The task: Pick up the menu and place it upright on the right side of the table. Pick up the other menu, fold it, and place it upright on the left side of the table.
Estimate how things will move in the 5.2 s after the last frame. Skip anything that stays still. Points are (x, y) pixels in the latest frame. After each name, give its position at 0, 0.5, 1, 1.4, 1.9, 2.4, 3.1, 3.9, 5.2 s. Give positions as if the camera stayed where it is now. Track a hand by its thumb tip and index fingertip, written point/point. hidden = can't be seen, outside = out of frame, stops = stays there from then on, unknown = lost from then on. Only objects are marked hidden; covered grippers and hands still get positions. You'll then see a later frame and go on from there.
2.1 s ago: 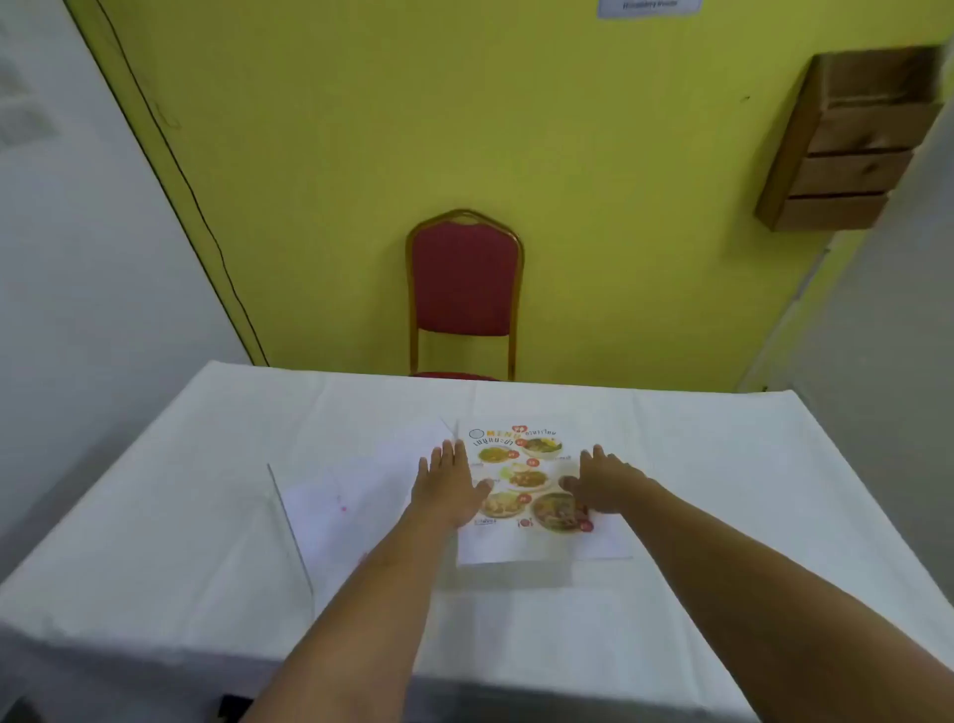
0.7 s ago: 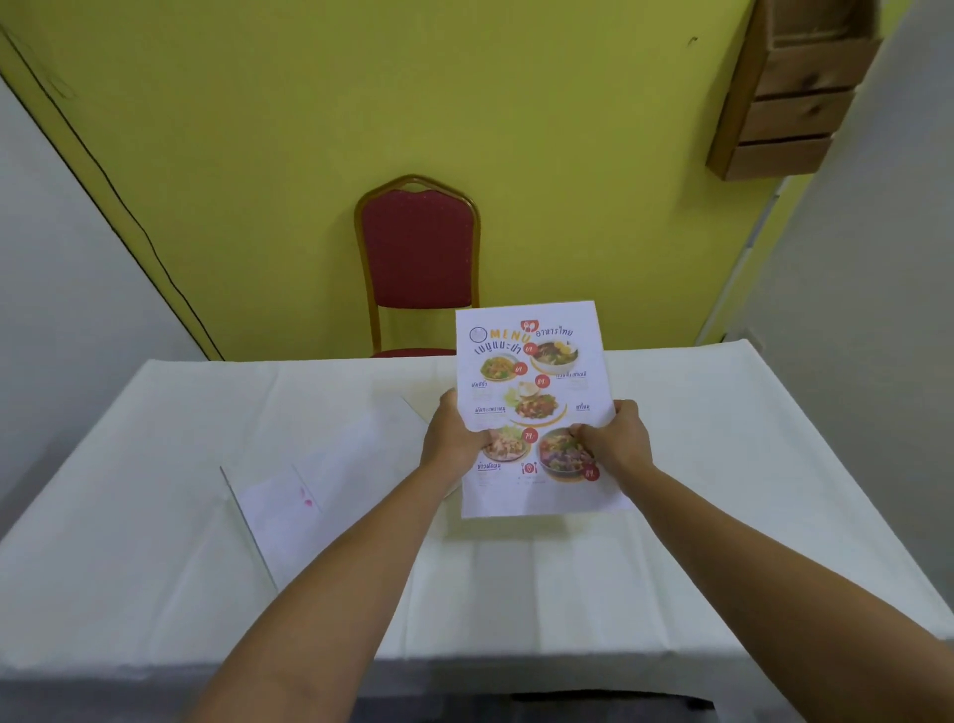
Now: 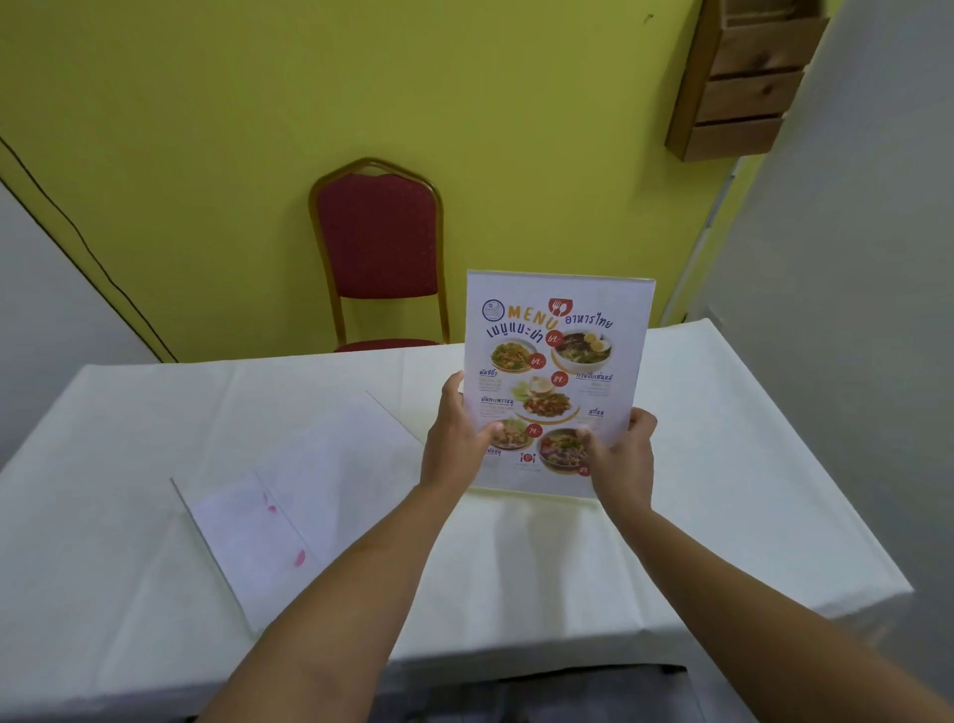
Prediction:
Chinese food menu in clear stand: (306, 495) (306, 495) (306, 495) (306, 495) (306, 495) (306, 495) (301, 487) (277, 399) (210, 379)
left hand: (498, 424)/(461, 377) (505, 431)/(472, 391) (502, 430)/(477, 408) (469, 423)/(458, 397) (357, 454)/(337, 430) (300, 467)/(277, 440) (308, 430)/(272, 442) (243, 369)/(235, 397) (301, 301)/(198, 224)
right hand: (585, 430)/(619, 417) (589, 445)/(625, 434) (589, 449)/(624, 435) (581, 468)/(629, 436) (412, 523)/(465, 479) (310, 541)/(369, 491) (315, 531)/(390, 491) (337, 434)/(371, 384) (299, 405)/(310, 359)

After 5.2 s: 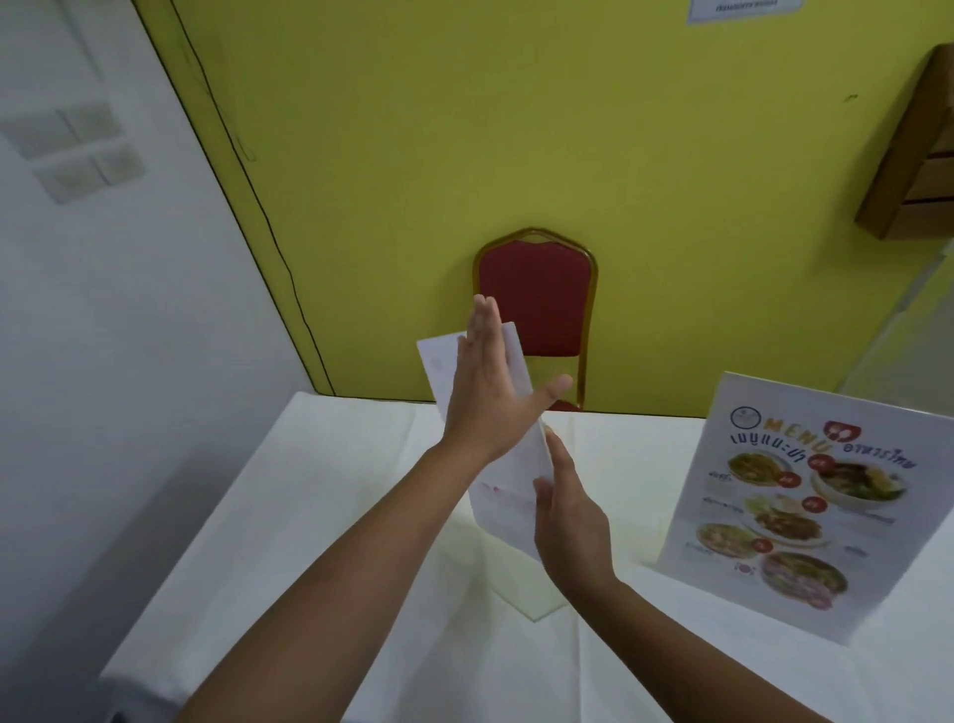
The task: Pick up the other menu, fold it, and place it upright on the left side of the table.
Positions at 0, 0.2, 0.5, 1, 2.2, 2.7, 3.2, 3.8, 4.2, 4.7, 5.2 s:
Chinese food menu in clear stand: (495, 440) (486, 444) (420, 440) (396, 491) (507, 467) (512, 466) (516, 467) (459, 436) (343, 392) (288, 383) (293, 388)
left hand: (566, 373)/(484, 297) (519, 394)/(464, 314) (438, 419)/(382, 337) (340, 447)/(308, 375) (457, 428)/(435, 396) (482, 474)/(434, 437) (493, 487)/(437, 453) (438, 464)/(390, 442) (318, 423)/(280, 411) (264, 415)/(232, 407) (269, 419)/(237, 411)
right hand: (539, 470)/(547, 426) (512, 486)/(519, 432) (440, 526)/(436, 464) (411, 467)/(468, 417) (536, 456)/(580, 458) (541, 460)/(579, 455) (551, 499)/(603, 446) (507, 462)/(535, 410) (396, 411)/(418, 358) (337, 401)/(354, 353) (342, 406)/(357, 359)

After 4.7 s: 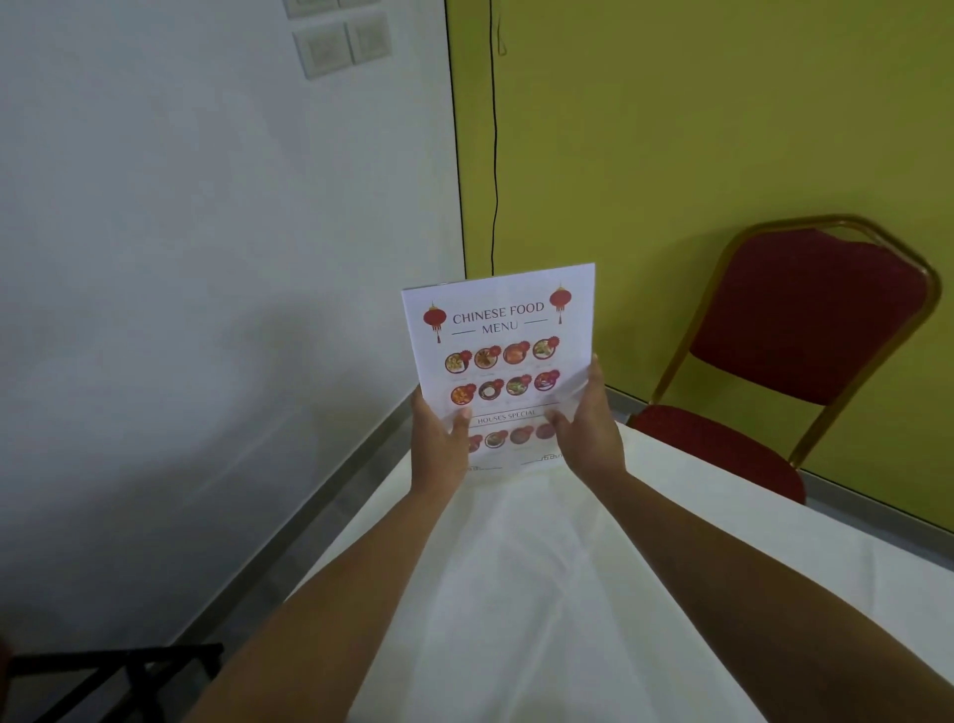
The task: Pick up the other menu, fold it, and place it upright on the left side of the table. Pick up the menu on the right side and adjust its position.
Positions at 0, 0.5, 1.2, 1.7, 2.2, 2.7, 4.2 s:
left hand: (470, 406)/(436, 381) (472, 410)/(438, 384) (568, 562)/(517, 514) outside outside outside outside
right hand: (554, 413)/(593, 357) (555, 417)/(589, 363) (662, 582)/(701, 535) outside outside outside outside

